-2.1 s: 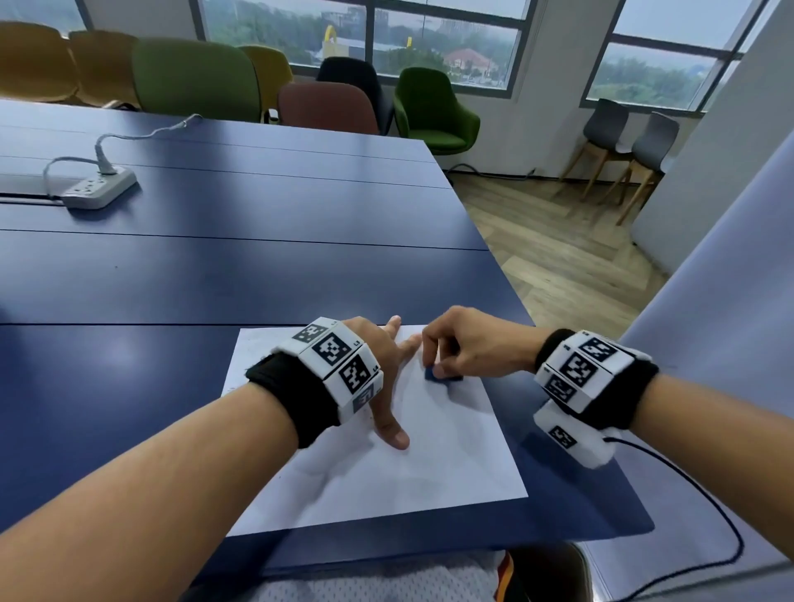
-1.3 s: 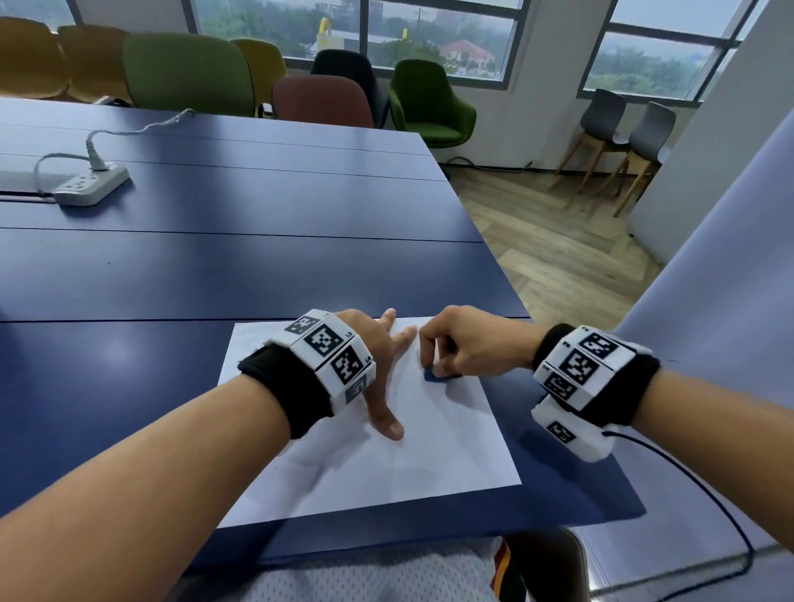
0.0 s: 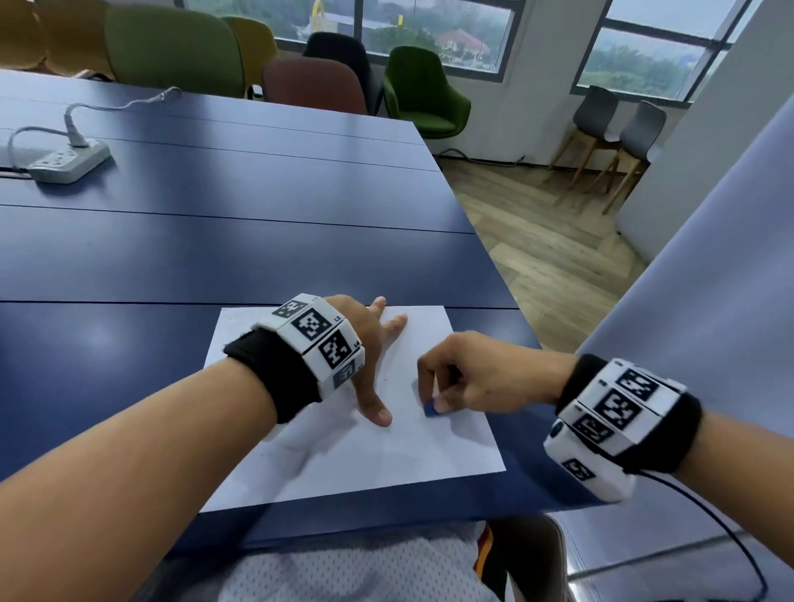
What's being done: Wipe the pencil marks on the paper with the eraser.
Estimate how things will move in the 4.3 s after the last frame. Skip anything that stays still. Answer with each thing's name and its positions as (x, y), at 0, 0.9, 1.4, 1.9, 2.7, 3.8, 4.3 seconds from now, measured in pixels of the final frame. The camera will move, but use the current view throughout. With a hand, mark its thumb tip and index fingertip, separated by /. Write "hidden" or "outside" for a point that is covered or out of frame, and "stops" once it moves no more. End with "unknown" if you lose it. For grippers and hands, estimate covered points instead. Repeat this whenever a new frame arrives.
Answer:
blue eraser: (434, 407) (433, 354) (428, 330) (438, 346) (437, 358) (447, 412) (445, 400)
right hand: (433, 406)/(427, 405) (428, 347)/(424, 346) (424, 327)/(423, 325) (433, 338)/(429, 337) (433, 356)/(432, 353) (438, 404)/(434, 405) (446, 399)/(443, 398)

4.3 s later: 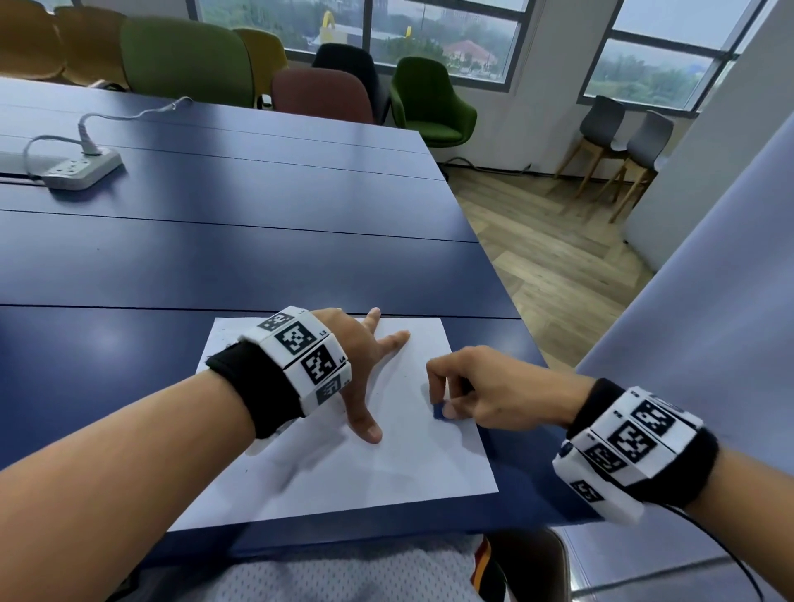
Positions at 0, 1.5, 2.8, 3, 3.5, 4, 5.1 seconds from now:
blue eraser: (442, 411) (469, 446) (429, 346) (429, 351) (425, 390) (414, 362) (407, 302)
left hand: (374, 446)/(409, 330) (397, 505)/(445, 374) (401, 493)/(406, 339) (401, 495)/(406, 339) (402, 493)/(407, 339) (350, 466)/(389, 346) (339, 463)/(351, 341)
right hand: (443, 410)/(440, 409) (461, 444)/(462, 443) (423, 345)/(427, 341) (423, 347)/(427, 343) (422, 388)/(421, 385) (405, 355)/(410, 351) (417, 300)/(419, 303)

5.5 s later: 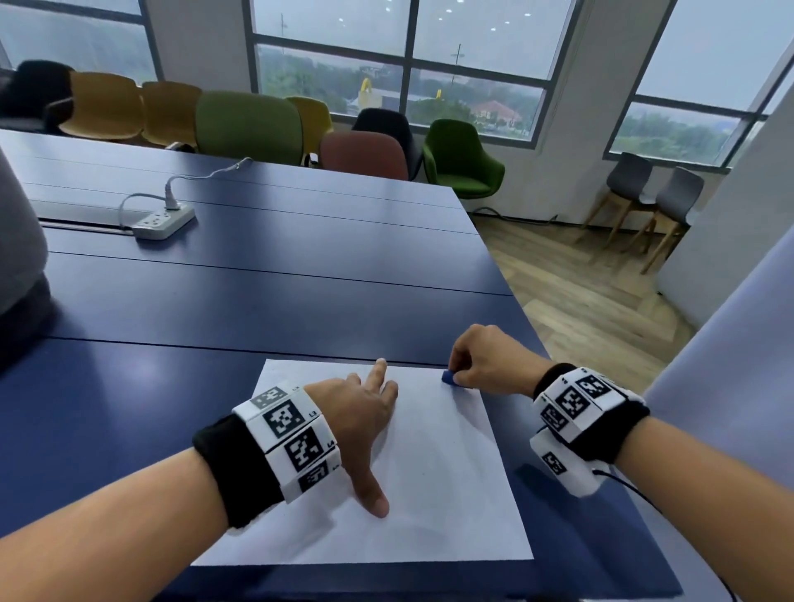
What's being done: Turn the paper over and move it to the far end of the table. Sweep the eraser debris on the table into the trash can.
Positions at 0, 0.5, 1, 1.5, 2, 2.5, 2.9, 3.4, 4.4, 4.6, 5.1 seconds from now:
white paper sheet: (370, 452) (370, 452) (365, 449) (364, 426) (360, 377) (350, 289) (334, 308) (346, 292) (396, 226) (408, 233) (388, 296)
blue eraser: (452, 379) (503, 373) (503, 373) (503, 373) (503, 373) (503, 373) (503, 373) (503, 373) (501, 364) (491, 353) (471, 328)
left hand: (381, 516)/(392, 383) (330, 405)/(307, 353) (267, 377)/(250, 366) (262, 345)/(245, 358) (251, 302)/(243, 314) (215, 221)/(220, 216) (214, 226)/(223, 225) (228, 231)/(241, 232) (295, 148)/(295, 155) (328, 162)/(325, 171) (337, 240)/(336, 246)
right hand: (453, 375)/(458, 378) (472, 371)/(465, 358) (462, 378)/(459, 373) (457, 346)/(456, 347) (477, 306)/(473, 292) (491, 253)/(495, 249) (479, 266)/(482, 263) (481, 259)/(485, 257) (487, 372)/(500, 361) (493, 356)/(498, 353) (445, 293)/(446, 297)

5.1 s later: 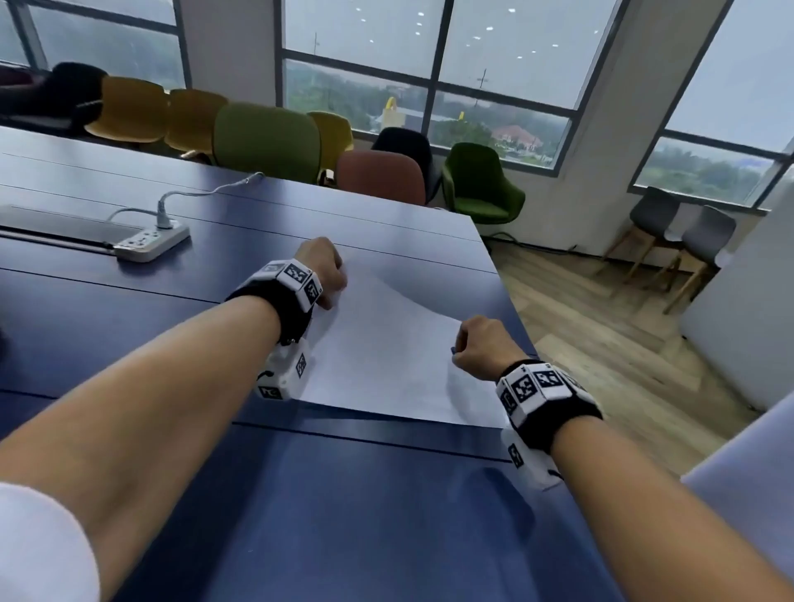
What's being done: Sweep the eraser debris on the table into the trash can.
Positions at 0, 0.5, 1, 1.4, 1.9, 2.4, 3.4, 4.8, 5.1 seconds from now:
white paper sheet: (391, 354) (405, 366) stops
blue eraser: (486, 402) (466, 370) stops
left hand: (337, 283)/(335, 288) (293, 332)/(259, 325) (240, 525)/(225, 422) (283, 503)/(259, 417) outside/(398, 497) outside/(42, 522) outside/(293, 512) outside/(330, 543) outside/(551, 521)
right hand: (459, 355)/(459, 360) (463, 397)/(475, 382) outside/(547, 601) outside outside outside outside outside outside

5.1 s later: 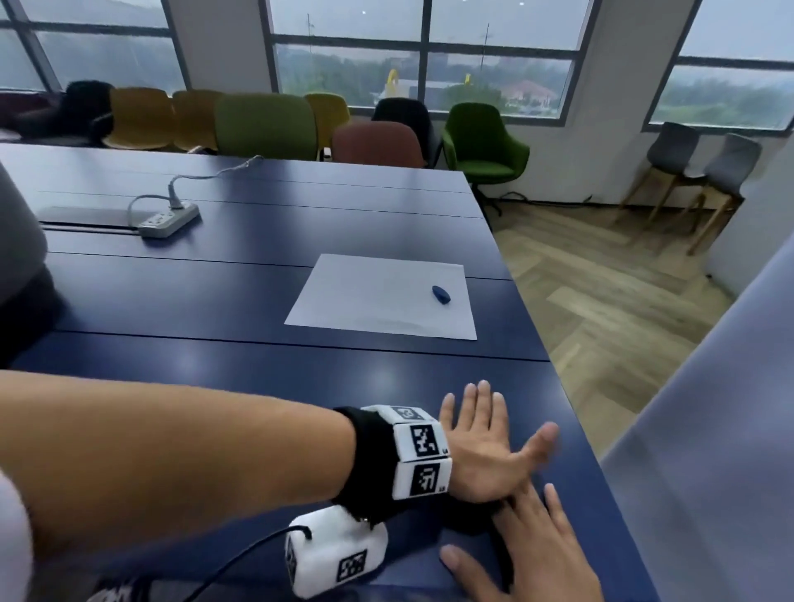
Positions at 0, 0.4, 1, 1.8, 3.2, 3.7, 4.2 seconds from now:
brown trash can: hidden hidden hidden hidden outside (573, 562) (632, 466)
left hand: (570, 415)/(498, 388) (370, 415)/(320, 376) (563, 349)/(526, 359) (588, 333)/(536, 356) unknown
right hand: (443, 528)/(464, 440) (442, 529)/(470, 474) (446, 552)/(462, 497) (582, 512)/(550, 526) outside (591, 574)/(598, 586) (683, 443)/(710, 452)

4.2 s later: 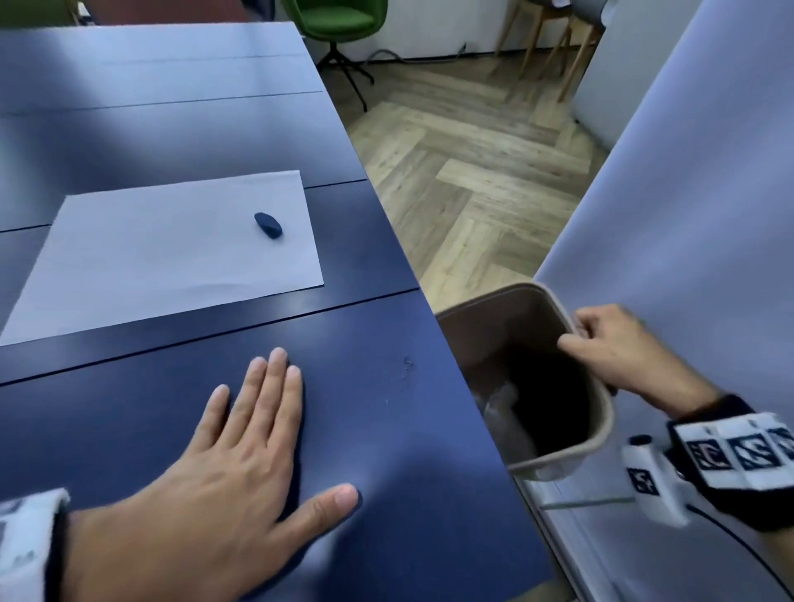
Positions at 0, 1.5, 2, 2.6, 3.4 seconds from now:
brown trash can: (521, 379) (555, 446) (556, 444) (544, 425) (470, 464)
left hand: (357, 481)/(275, 390) (297, 446)/(226, 384) (619, 422)/(535, 356) (592, 396)/(545, 375) (390, 480)/(390, 335)
right hand: (567, 341)/(592, 348) (598, 400)/(651, 413) (592, 395)/(638, 409) (579, 387)/(610, 401) (510, 497)/(501, 492)

